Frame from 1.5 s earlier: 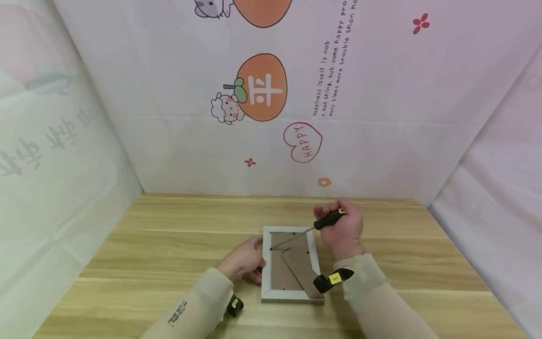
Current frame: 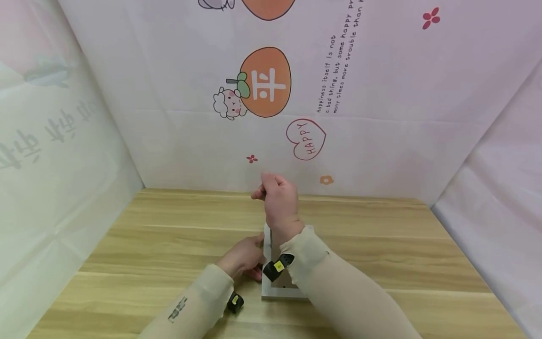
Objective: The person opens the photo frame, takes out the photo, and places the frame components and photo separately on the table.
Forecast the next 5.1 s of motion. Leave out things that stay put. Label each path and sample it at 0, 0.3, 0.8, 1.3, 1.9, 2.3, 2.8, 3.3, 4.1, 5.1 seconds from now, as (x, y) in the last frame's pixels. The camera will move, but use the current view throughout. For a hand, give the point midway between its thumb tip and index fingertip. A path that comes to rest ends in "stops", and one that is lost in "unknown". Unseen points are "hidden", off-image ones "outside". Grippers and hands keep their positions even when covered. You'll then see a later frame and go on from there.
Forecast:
black and yellow screwdriver: (283, 211) (276, 209) (311, 217) (333, 257) (337, 282) (365, 270) (392, 272) (420, 274) stops
right hand: (268, 182) (279, 180) (327, 197) (354, 264) (354, 293) (376, 282) unknown

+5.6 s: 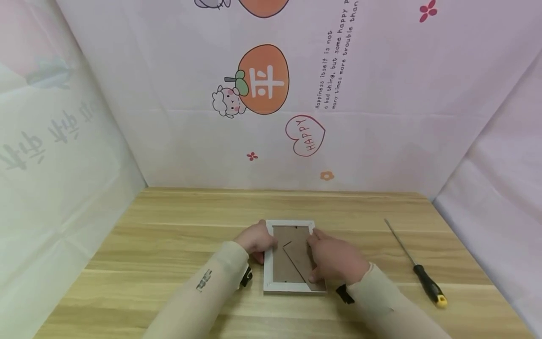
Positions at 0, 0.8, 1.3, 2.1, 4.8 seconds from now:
white photo frame: (293, 256) (294, 255) (297, 258) (306, 261) (300, 257)
left hand: (273, 233) (269, 234) (281, 236) (271, 257) (267, 246)
right hand: (310, 262) (297, 282) (301, 287) (342, 298) unknown

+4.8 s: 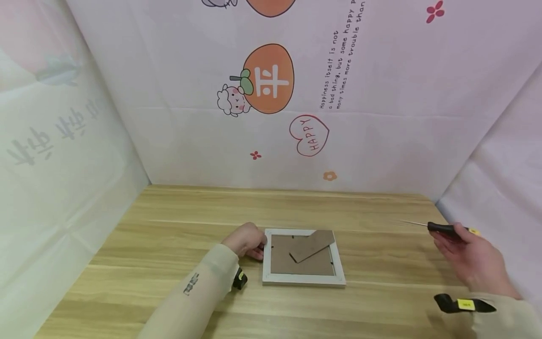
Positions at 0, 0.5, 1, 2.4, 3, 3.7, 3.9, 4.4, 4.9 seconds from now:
black and yellow screwdriver: hidden (359, 229) (330, 235) (323, 227) (316, 219) (297, 209) (290, 207) (272, 195) (300, 211)

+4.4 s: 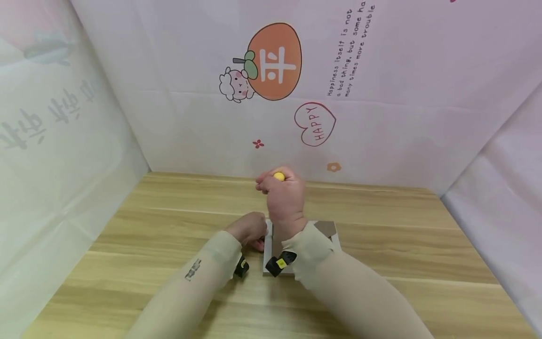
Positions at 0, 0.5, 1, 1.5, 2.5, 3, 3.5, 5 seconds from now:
black and yellow screwdriver: (277, 188) (305, 205) (337, 236) (350, 261) hidden hidden (434, 258) (434, 258)
right hand: (271, 179) (318, 178) (359, 234) (371, 271) unknown

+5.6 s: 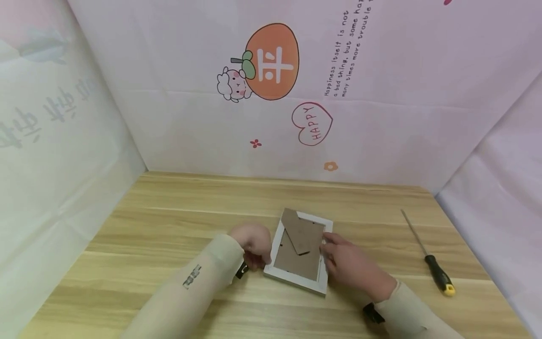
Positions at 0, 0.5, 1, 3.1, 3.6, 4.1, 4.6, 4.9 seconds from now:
black and yellow screwdriver: (429, 257) (429, 257) (429, 257) (430, 222) (375, 227) (345, 238) (338, 240) (335, 239)
left hand: (269, 263) (278, 243) (275, 239) stops
right hand: (329, 252) (330, 251) (326, 247) (470, 224) (410, 221) (375, 229) (368, 230) (365, 231)

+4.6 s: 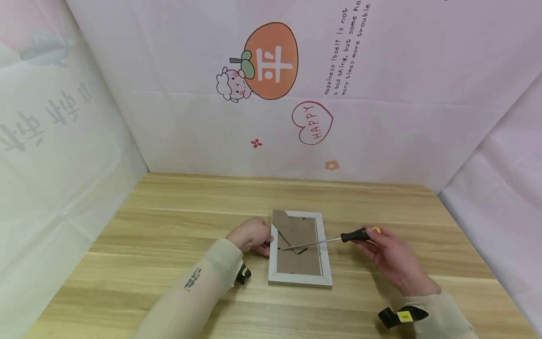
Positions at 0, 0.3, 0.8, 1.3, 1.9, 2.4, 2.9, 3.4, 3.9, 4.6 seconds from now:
black and yellow screwdriver: (338, 239) (335, 239) (334, 239) (329, 233) (320, 223) (307, 214) (286, 206) (271, 190) (309, 215) (338, 262)

